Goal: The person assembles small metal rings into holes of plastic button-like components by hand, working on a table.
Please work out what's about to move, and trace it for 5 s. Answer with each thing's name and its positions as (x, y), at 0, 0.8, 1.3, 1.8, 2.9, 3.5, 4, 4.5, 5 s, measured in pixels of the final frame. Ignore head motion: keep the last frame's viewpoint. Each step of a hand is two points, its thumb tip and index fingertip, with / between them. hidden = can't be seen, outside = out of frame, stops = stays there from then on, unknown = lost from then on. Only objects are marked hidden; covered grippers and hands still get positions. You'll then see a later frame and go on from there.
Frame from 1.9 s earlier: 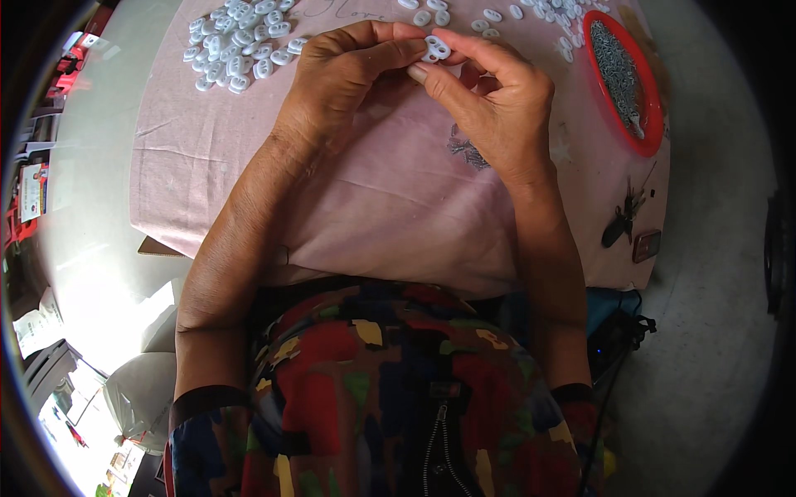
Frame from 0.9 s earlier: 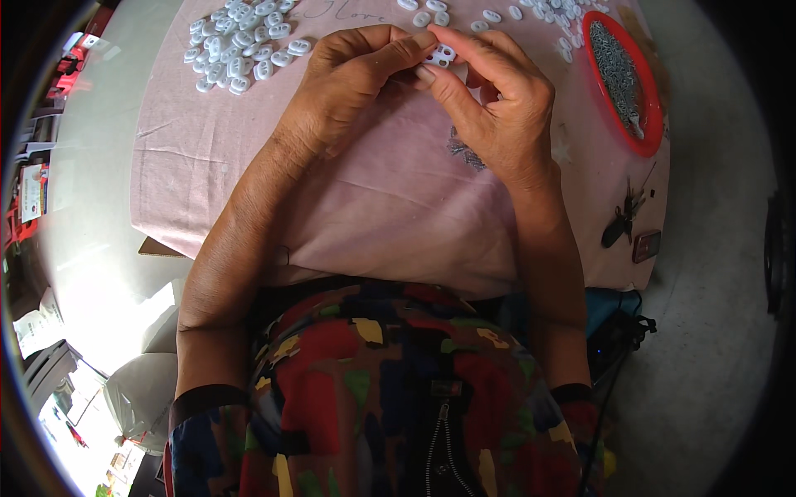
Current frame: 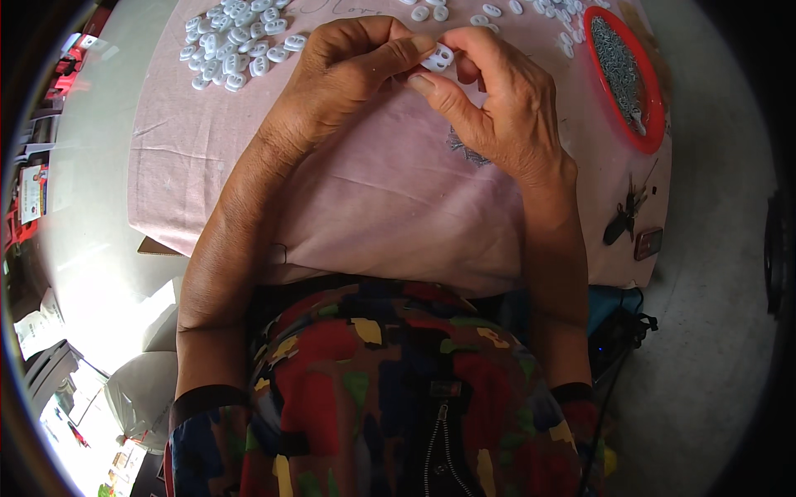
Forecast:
white oval two-hole plastic shell: (443, 55) (436, 77) (438, 79) (439, 83) (436, 85) (438, 87) (435, 92) (432, 80) (437, 69)
small white plastic insert: (433, 62) (426, 79) (428, 82) (431, 85) hidden hidden hidden (423, 84) (430, 80)
left hand: (420, 42)/(425, 56) (420, 60)/(423, 72) (419, 65)/(423, 73) (429, 72)/(427, 84) (430, 75)/(429, 87) (426, 71)/(428, 81) (421, 79)/(422, 85) (418, 69)/(422, 78) (423, 79)/(423, 74)
right hand: (424, 76)/(444, 37) (411, 93)/(446, 80) (414, 94)/(451, 86) (418, 95)/(452, 86) (414, 101)/(452, 90) (420, 98)/(449, 83) (417, 101)/(444, 91) (425, 95)/(442, 71) (435, 91)/(436, 58)

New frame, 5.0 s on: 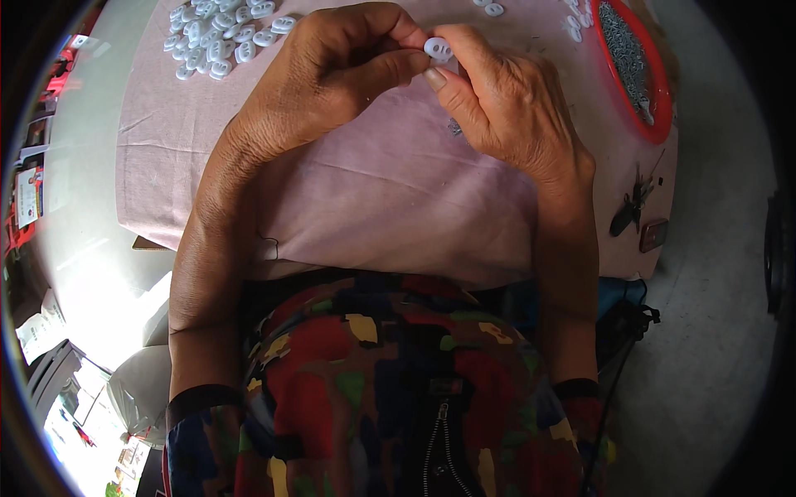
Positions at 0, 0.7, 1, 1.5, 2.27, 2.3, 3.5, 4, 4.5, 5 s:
white oval two-hole plastic shell: (438, 48) (437, 38) (473, 18) (465, 21) (457, 29) (457, 31) (447, 36) (452, 24) (455, 23) (446, 26)
small white plastic insert: (430, 60) (441, 54) (440, 59) (434, 43) (425, 27) (425, 28) (442, 62) (444, 40) stops
small metal spring: hidden hidden (446, 50) (432, 26) (421, 13) (421, 14) hidden (432, 26) (429, 25) hidden
left hand: (422, 59)/(422, 54) (432, 52)/(429, 54) (437, 63)/(435, 65) (427, 37)/(434, 42) (406, 33)/(420, 23) (410, 33)/(425, 22) (435, 58)/(435, 67) (429, 30)/(436, 36) (427, 30)/(430, 34) (429, 32)/(433, 41)
right hand: (436, 72)/(436, 37) (450, 40)/(443, 41) (495, 17)/(464, 28) (481, 26)/(460, 34) (468, 42)/(470, 16) (467, 42)/(469, 16) (465, 36)/(457, 46) (466, 31)/(457, 37) (470, 27)/(460, 30) (462, 31)/(455, 36)

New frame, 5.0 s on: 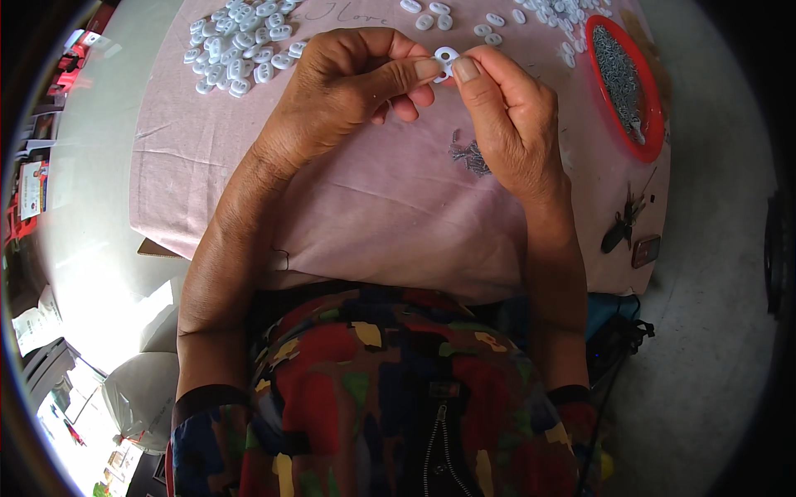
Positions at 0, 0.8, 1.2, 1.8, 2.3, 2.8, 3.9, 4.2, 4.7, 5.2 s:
white oval two-hole plastic shell: (448, 60) (449, 55) (451, 69) (452, 74) (450, 70) (445, 66) (440, 95) (438, 96) (434, 105) (432, 107)
small white plastic insert: (440, 75) (438, 69) (440, 79) (440, 80) (439, 76) (438, 75) (432, 97) (429, 98) (426, 103) (423, 107)
left hand: (432, 67)/(436, 73) (427, 54)/(436, 67) (423, 66)/(433, 70) (433, 68)/(438, 80) (428, 57)/(437, 70) (431, 63)/(430, 75) (431, 83)/(426, 95) (428, 83)/(423, 94) (430, 91)/(426, 101) (427, 91)/(422, 104)
right hand: (462, 66)/(456, 68) (453, 70)/(449, 68) (420, 93)/(460, 84) (429, 89)/(448, 58) (445, 80)/(442, 45) (435, 85)/(442, 38) (417, 107)/(452, 97) (416, 108)/(450, 99) (415, 113)/(446, 105) (414, 115)/(444, 108)

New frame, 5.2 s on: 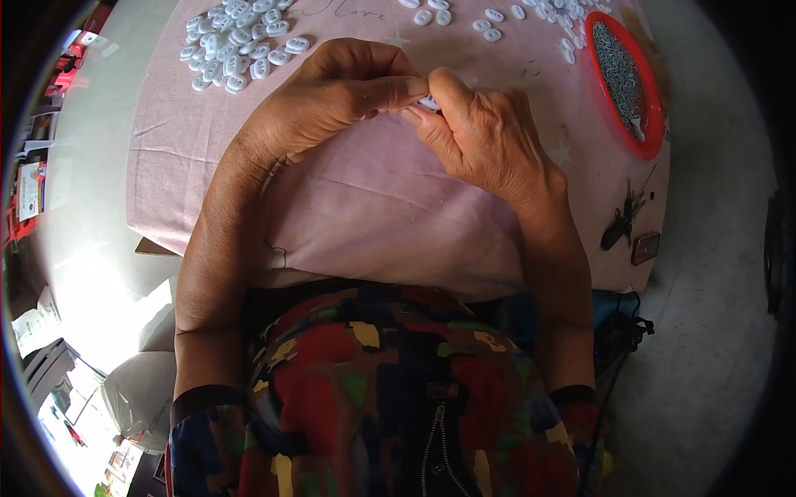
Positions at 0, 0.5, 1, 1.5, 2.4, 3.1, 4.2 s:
white oval two-hole plastic shell: (430, 102) (427, 104) (427, 110) (423, 101) (426, 98) (388, 47) hidden
small white plastic insert: (422, 102) (419, 107) (417, 105) (416, 103) (419, 102) (384, 49) hidden
left hand: (425, 86)/(420, 99) (425, 91)/(418, 103) (423, 100)/(419, 107) (420, 87)/(415, 98) (421, 92)/(414, 101) (363, 40)/(373, 48) (464, 3)/outside
right hand: (412, 110)/(442, 103) (410, 114)/(440, 102) (409, 119)/(440, 112) (414, 114)/(440, 105) (414, 111)/(435, 93) (472, 66)/(482, 49) (537, 56)/(535, 45)

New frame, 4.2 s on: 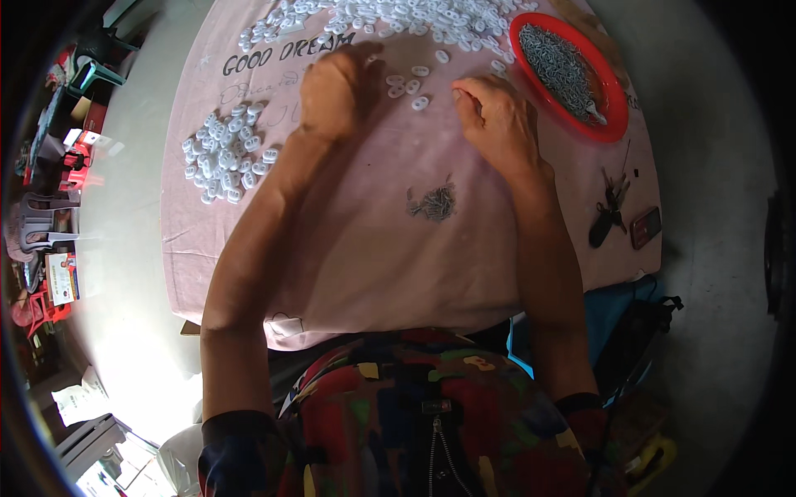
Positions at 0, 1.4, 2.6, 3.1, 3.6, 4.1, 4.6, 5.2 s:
left hand: (387, 71)/(382, 56) (359, 129)/(369, 116) (362, 128)/(370, 117) (362, 126)/(367, 116) (366, 129)/(371, 122) (361, 123)/(367, 116) (373, 129)/(383, 132) (359, 123)/(371, 129)
right hand: (464, 91)/(460, 81) (409, 127)/(404, 116) (391, 121)/(390, 112) (393, 120)/(391, 111) (393, 121)/(392, 115) (396, 118)/(395, 111) (394, 124)/(394, 125) (402, 105)/(396, 95)

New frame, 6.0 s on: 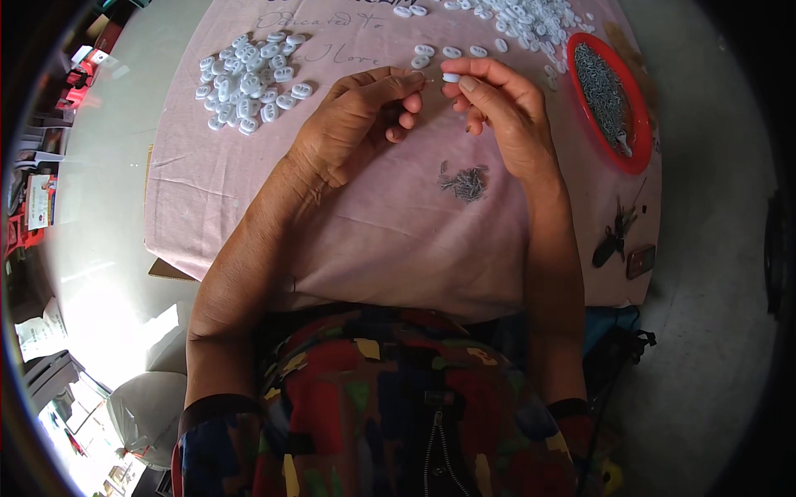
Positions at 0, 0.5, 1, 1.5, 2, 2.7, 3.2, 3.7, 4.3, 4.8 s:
small white plastic insert: (418, 74) (418, 71) hidden hidden hidden (427, 80) (426, 82) (430, 77) (430, 84) (431, 91)
white oval two-hole plastic shell: (451, 77) (448, 74) (444, 77) (440, 79) (437, 82) (441, 79) (434, 81) (438, 74) (440, 80) (441, 87)
right hand: (465, 77)/(447, 66) (457, 75)/(447, 63) (452, 79)/(445, 67) (447, 83)/(441, 70) (444, 85)/(439, 70) (448, 83)/(443, 66) (443, 86)/(437, 66) (434, 92)/(439, 59) (435, 98)/(439, 64) (431, 104)/(436, 69)

